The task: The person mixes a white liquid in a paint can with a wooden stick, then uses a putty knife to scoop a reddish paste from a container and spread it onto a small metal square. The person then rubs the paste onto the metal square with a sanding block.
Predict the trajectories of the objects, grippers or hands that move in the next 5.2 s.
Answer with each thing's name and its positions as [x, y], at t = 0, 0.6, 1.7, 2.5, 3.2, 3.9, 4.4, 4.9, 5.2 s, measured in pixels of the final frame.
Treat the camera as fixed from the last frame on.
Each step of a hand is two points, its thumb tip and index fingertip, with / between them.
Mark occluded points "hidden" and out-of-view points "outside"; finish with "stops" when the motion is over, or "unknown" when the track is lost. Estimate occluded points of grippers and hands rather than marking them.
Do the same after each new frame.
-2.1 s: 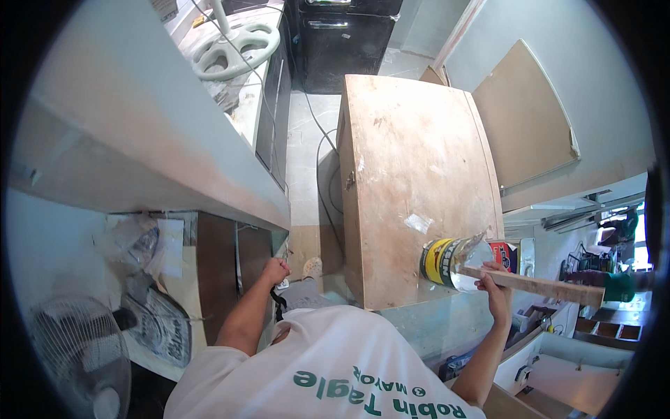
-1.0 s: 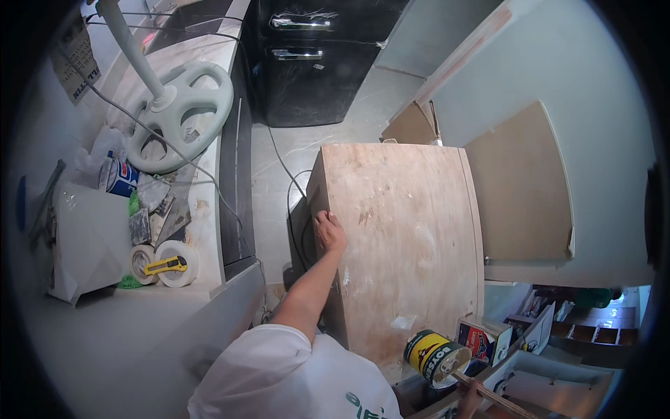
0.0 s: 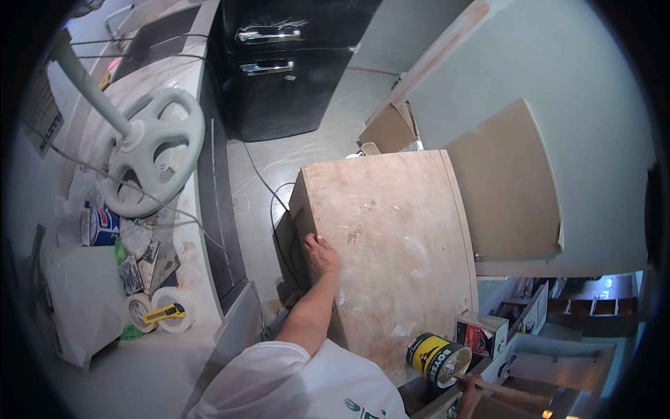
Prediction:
yellow and green paint can: [438, 359] [438, 359] [438, 359] [440, 357] [446, 274] stops
wooden stirring stick: [507, 393] [491, 398] [491, 404] [478, 404] [482, 309] [510, 304] [501, 321] stops
rectangular lacquer thinner tin: [482, 335] [482, 335] [482, 335] [482, 335] [482, 335] [482, 335] [464, 316] [472, 321] [466, 308]
left hand: [319, 236]/[313, 236] [313, 233]/[308, 233] [294, 218]/[290, 219] [443, 352]/[438, 349] [452, 239]/[451, 241] [476, 306]/[474, 297] [484, 306]/[485, 298] [490, 313]/[484, 305] [485, 303]/[481, 291]
right hand: [472, 375]/[469, 376] [469, 374]/[468, 374] [454, 381]/[452, 382] [463, 382]/[451, 383] [444, 343]/[444, 337] [406, 410]/[397, 415] outside outside outside

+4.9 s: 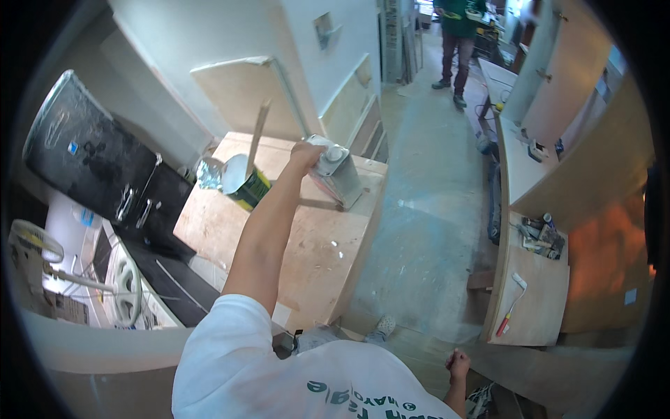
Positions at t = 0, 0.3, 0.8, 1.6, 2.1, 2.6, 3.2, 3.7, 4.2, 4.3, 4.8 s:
rectangular lacquer thinner tin: [334, 172] [306, 175] [274, 176] [271, 181] stops
left hand: [326, 149]/[319, 153] [303, 154]/[299, 153] [284, 183]/[282, 180] [85, 252]/[90, 258] [40, 266]/[54, 279] [69, 215]/[69, 228] [72, 225]/[80, 230] [101, 236]/[106, 241] [189, 314]/[190, 317] [190, 316]/[192, 320] [172, 291]/[175, 295]
right hand: [455, 350]/[451, 358] [438, 329]/[436, 339] [375, 308]/[376, 313] [307, 261]/[308, 264] [238, 252]/[237, 252] [240, 242]/[238, 242] [234, 251]/[234, 254] [236, 248]/[240, 251] [267, 298]/[270, 301] [263, 295]/[266, 299] [237, 285]/[238, 289]

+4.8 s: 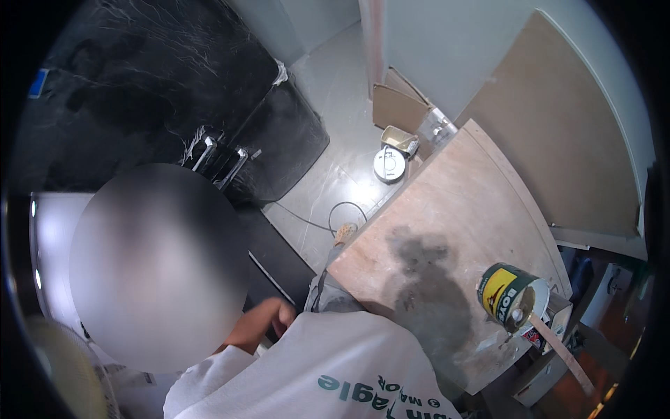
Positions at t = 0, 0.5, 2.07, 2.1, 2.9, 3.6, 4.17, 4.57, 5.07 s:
left hand: [292, 328]/[295, 329] [287, 262]/[292, 262] [268, 139]/[270, 150] [267, 130]/[270, 142] [175, 89]/[182, 92] [191, 110]/[196, 109] [210, 128]/[214, 123] [229, 144]/[231, 134] outside
right hand: [418, 358]/[418, 362] [391, 321]/[393, 327] outside outside unknown

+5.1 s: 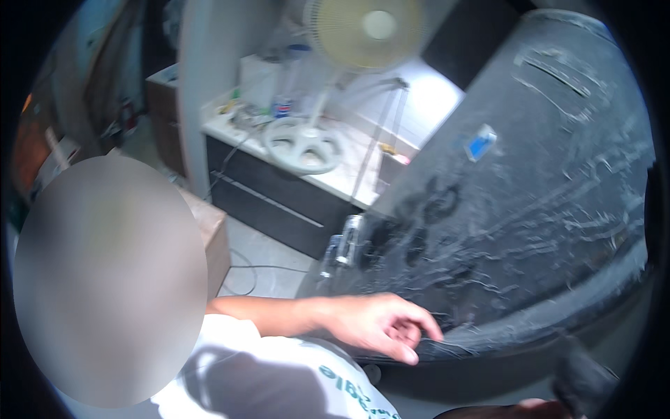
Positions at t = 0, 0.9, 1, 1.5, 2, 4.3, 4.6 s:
wide metal scraper blade: [644, 218] [304, 236] [296, 223] [342, 205] [311, 206] [267, 207] [228, 174]
narrow metal scraper blade: hidden [332, 256] [324, 255] [366, 306] [316, 234] [288, 198] [249, 160]
left hand: [407, 359]/[435, 335] [298, 265]/[301, 249] [282, 259]/[292, 242] [319, 199]/[329, 206] [300, 210]/[304, 204] unknown

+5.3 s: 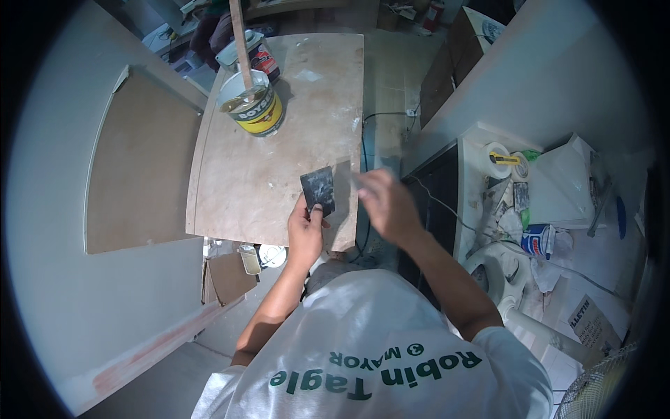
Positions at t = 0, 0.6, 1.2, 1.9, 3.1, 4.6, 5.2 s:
wide metal scraper blade: [318, 192] [300, 189] [312, 162] [318, 139] [350, 24] outside [232, 24]
narrow metal scraper blade: [357, 179] [317, 162] [315, 126] [393, 25] [418, 87] outside [217, 20]
left hand: [321, 203]/[325, 189] [299, 200]/[301, 190] [311, 165]/[308, 167] [317, 138]/[304, 137] [344, 17]/[344, 23] outside [227, 27]/[227, 28]
right hand: [366, 191]/[364, 174] [322, 166]/[315, 156] [322, 133]/[306, 124] [389, 24]/[394, 24] [415, 81]/[418, 82] outside [211, 19]/[214, 23]

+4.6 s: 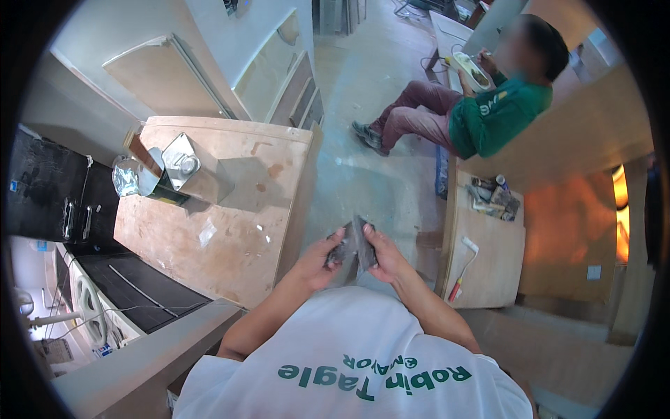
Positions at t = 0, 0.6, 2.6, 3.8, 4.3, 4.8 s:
wide metal scraper blade: [340, 247] [296, 134] outside outside outside outside
narrow metal scraper blade: [363, 245] [365, 108] outside outside outside outside
left hand: [341, 229]/[347, 237] [281, 129]/[287, 129] unknown
right hand: [369, 224]/[355, 232] [369, 99]/[364, 105] outside outside outside outside

